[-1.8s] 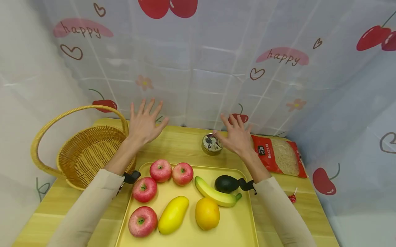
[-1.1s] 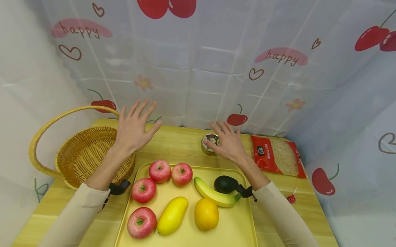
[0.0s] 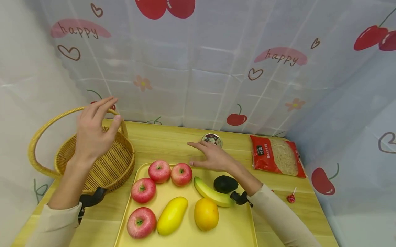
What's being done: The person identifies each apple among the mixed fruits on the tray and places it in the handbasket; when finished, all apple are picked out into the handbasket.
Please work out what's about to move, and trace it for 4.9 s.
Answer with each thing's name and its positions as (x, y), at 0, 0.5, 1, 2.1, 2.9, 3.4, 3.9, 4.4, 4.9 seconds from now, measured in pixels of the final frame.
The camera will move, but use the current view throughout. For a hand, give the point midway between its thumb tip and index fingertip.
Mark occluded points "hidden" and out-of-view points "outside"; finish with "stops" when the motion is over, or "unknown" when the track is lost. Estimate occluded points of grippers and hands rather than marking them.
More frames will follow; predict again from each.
left hand: (121, 109) (96, 107) (72, 109) (49, 127) stops
right hand: (190, 154) (185, 162) (183, 171) (182, 175) (181, 176) (181, 177) (181, 174) (180, 173) (177, 171)

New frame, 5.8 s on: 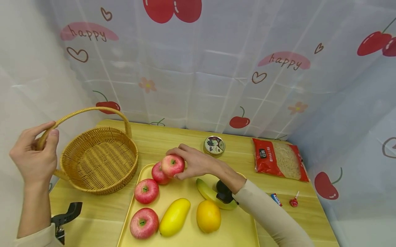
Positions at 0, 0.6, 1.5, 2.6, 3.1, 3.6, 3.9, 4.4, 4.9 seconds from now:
red apple: (173, 165) (165, 161) (151, 158) (138, 156) (131, 154) (125, 154) (123, 154) (120, 152) (117, 151)
right hand: (173, 166) (165, 161) (151, 159) (137, 156) (131, 154) (124, 154) (123, 154) (120, 151) (117, 150)

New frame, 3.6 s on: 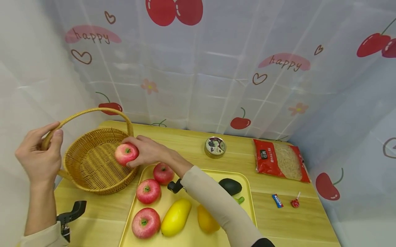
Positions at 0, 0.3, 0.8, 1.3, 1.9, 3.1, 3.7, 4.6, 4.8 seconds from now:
red apple: (127, 154) (125, 154) (123, 152) (119, 151) (116, 152) (116, 159) stops
right hand: (126, 155) (125, 154) (123, 151) (120, 151) (116, 152) (115, 159) (117, 158) stops

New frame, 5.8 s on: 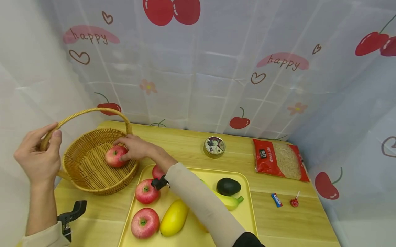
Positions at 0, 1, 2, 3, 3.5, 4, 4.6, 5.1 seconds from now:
right hand: (118, 152) (133, 152) (148, 173) (150, 189) (148, 191) (148, 193) (148, 195) (147, 196)

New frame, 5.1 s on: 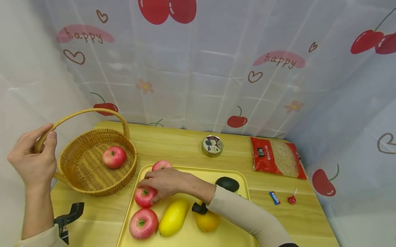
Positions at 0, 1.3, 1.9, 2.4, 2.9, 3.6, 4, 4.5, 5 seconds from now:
red apple: (145, 196) (145, 197) (145, 197) (142, 193) (142, 191) (142, 187) stops
right hand: (145, 197) (144, 199) (143, 198) (141, 195) (139, 192) (140, 189) (139, 188) stops

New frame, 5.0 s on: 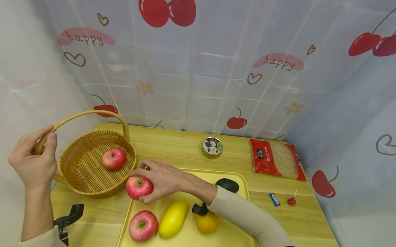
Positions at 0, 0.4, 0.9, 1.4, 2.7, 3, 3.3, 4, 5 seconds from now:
red apple: (140, 187) (139, 187) (137, 186) (135, 186) (126, 177) (123, 177) (120, 175) (113, 174) (110, 172)
right hand: (137, 189) (136, 188) (134, 188) (133, 187) (123, 178) (119, 177) (117, 176) (111, 174) (108, 172)

